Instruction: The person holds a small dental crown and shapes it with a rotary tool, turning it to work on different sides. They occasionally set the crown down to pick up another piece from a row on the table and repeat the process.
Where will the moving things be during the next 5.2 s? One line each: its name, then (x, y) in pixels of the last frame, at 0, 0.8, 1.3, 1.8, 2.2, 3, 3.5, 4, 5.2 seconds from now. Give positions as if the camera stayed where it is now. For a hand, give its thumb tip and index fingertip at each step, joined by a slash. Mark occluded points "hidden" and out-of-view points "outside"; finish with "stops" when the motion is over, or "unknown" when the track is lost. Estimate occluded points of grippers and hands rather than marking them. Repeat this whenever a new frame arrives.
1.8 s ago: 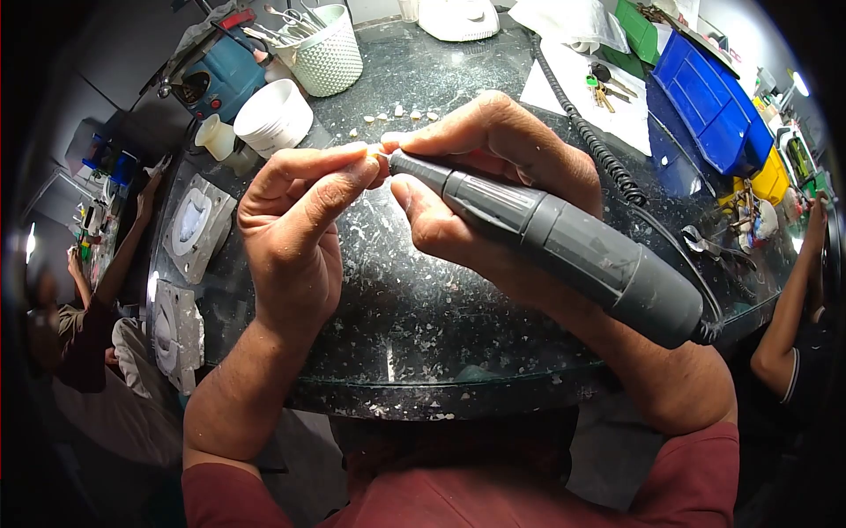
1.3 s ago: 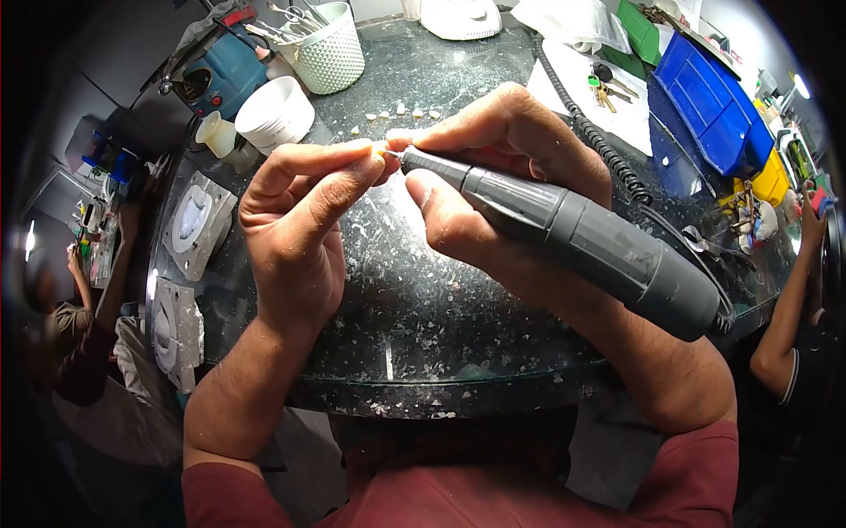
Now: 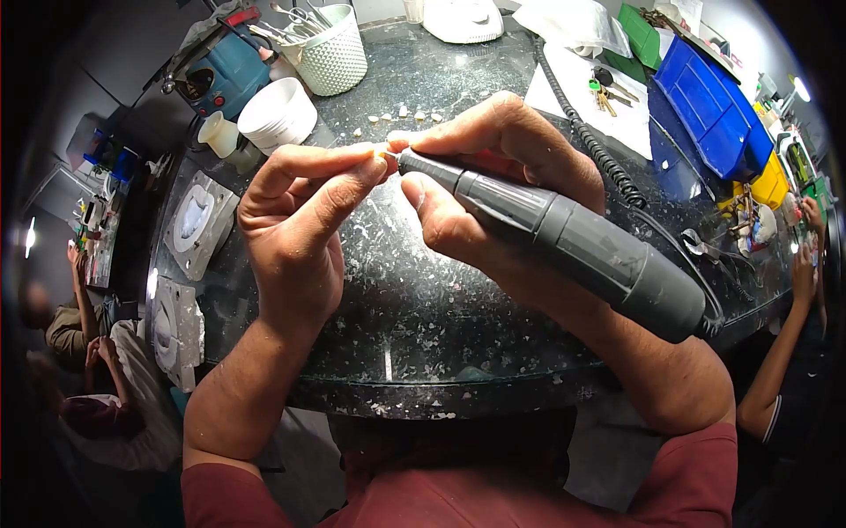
gray rotary tool: (555, 226) (566, 223) (562, 222) (572, 217) (571, 224) (587, 198) (582, 205) (584, 204) (563, 220)
left hand: (356, 176)/(357, 154) (356, 171)/(357, 149) (358, 175)/(359, 153) (360, 167)/(359, 141) (363, 170)/(364, 138) (376, 173)/(328, 108) (375, 176)/(327, 111) (374, 178)/(328, 118) (352, 169)/(356, 139)
right hand: (424, 191)/(433, 153) (437, 189)/(441, 151) (426, 191)/(433, 152) (438, 188)/(443, 147) (440, 188)/(450, 144) (446, 179)/(448, 156) (439, 182)/(444, 166) (441, 184)/(443, 164) (430, 191)/(439, 146)

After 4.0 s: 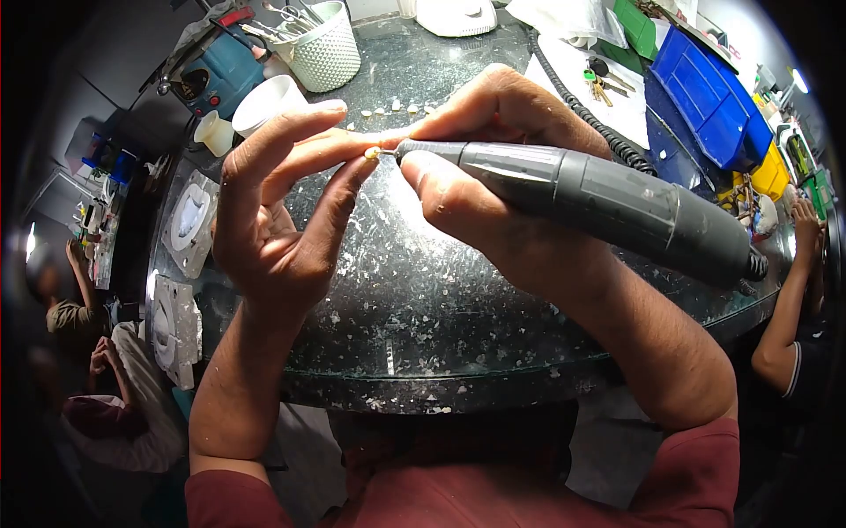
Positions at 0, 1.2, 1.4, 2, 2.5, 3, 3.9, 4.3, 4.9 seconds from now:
gray rotary tool: (574, 189) (553, 206) (552, 205) (540, 215) (550, 212) (547, 213) (553, 209) (549, 205) (564, 202)
small yellowish dental crown: (373, 154) (366, 137) (366, 137) (366, 137) (363, 136) (363, 136) (362, 134) (373, 134) (364, 136)
left hand: (362, 169)/(312, 110) (339, 160)/(343, 131) (342, 162)/(342, 134) (341, 164)/(341, 135) (327, 153)/(342, 123) (339, 163)/(343, 130) (337, 156)/(347, 115) (347, 153)/(362, 120) (334, 151)/(353, 113)
right hand: (425, 172)/(428, 152) (416, 180)/(423, 134) (416, 178)/(422, 133) (407, 182)/(421, 137) (418, 180)/(427, 130) (409, 178)/(417, 135) (413, 180)/(425, 132) (417, 182)/(422, 131) (422, 176)/(429, 127)

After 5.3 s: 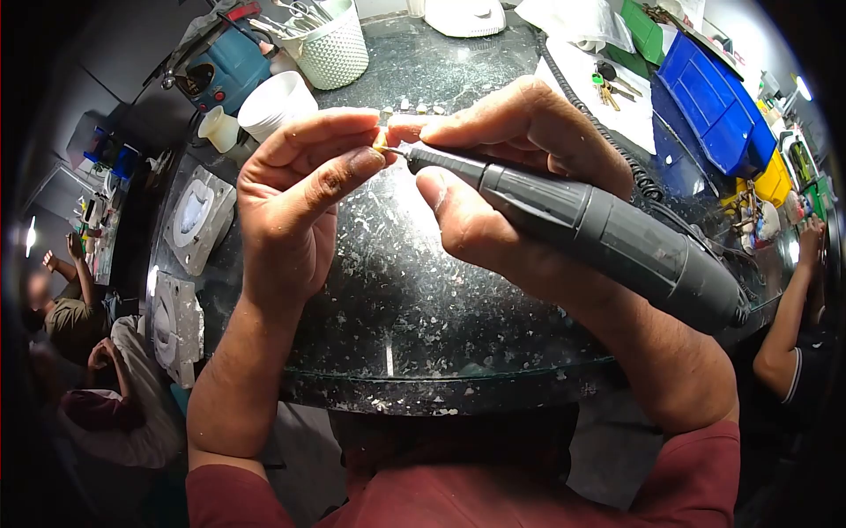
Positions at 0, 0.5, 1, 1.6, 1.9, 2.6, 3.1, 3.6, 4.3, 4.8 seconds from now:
gray rotary tool: (582, 218) (581, 219) (576, 224) (564, 225) (559, 224) (554, 228) (556, 228) (551, 223) (562, 227) (556, 229)
left hand: (352, 160)/(359, 111) (351, 163)/(355, 114) (343, 169)/(346, 127) (355, 162)/(341, 97) (359, 156)/(340, 76) (361, 156)/(345, 79) (347, 148)/(364, 92) (356, 151)/(356, 84) (350, 144)/(375, 104) (352, 148)/(363, 87)
right hand: (443, 185)/(449, 146) (443, 187)/(447, 145) (441, 193)/(444, 151) (407, 201)/(437, 150) (414, 197)/(440, 146) (425, 194)/(430, 147) (430, 189)/(436, 142) (412, 190)/(434, 139) (438, 187)/(438, 137) (430, 191)/(434, 139)

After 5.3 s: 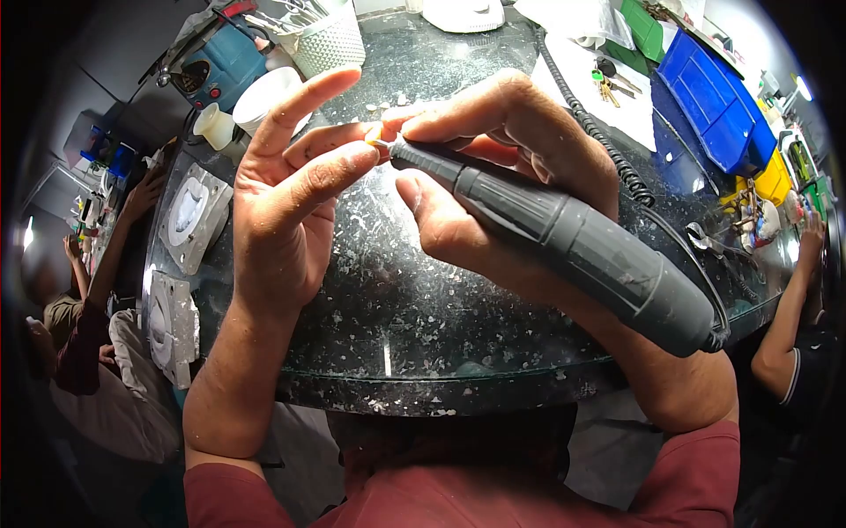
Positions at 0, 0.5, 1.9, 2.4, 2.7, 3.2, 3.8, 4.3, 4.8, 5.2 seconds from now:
gray rotary tool: (555, 226) (560, 228) (596, 128) (594, 130) (597, 131) (597, 134) (584, 179) (567, 194) (550, 198) (574, 189)
small yellowish dental crown: (373, 136) (369, 137) (345, 130) (345, 132) (345, 132) (345, 132) hidden hidden hidden hidden
small yellowish dental crown: hidden hidden hidden hidden hidden (308, 135) (371, 129) (383, 134) (400, 143) (387, 132)
left hand: (353, 155)/(347, 76) (338, 142)/(358, 83) (338, 131)/(338, 117) (325, 144)/(322, 135) (303, 134)/(298, 129) (306, 140)/(302, 135) (341, 137)/(356, 118) (358, 150)/(371, 126) (367, 158)/(386, 133) (351, 146)/(376, 121)
right hand: (405, 194)/(426, 139) (428, 192)/(434, 142) (477, 88)/(498, 69) (471, 91)/(492, 71) (469, 94)/(493, 72) (468, 95)/(492, 72) (456, 140)/(466, 92) (433, 160)/(441, 114) (428, 166)/(435, 121) (444, 149)/(450, 107)

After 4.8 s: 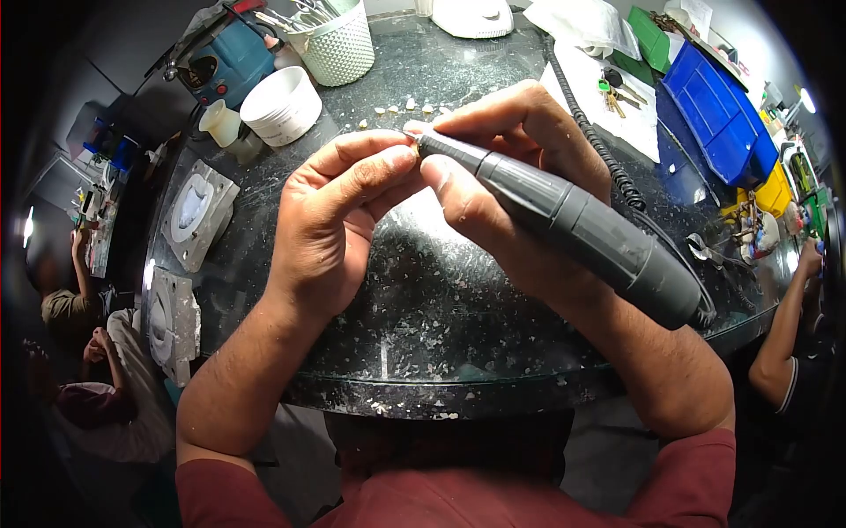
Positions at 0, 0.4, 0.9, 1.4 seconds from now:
gray rotary tool: (560, 210) (583, 202) stops
small yellowish dental crown: (414, 149) (401, 138) stops
left hand: (380, 164)/(399, 138) (364, 151)/(389, 126) stops
right hand: (443, 174)/(451, 130) (459, 158)/(466, 117) (453, 172)/(459, 142) (452, 172)/(458, 141)

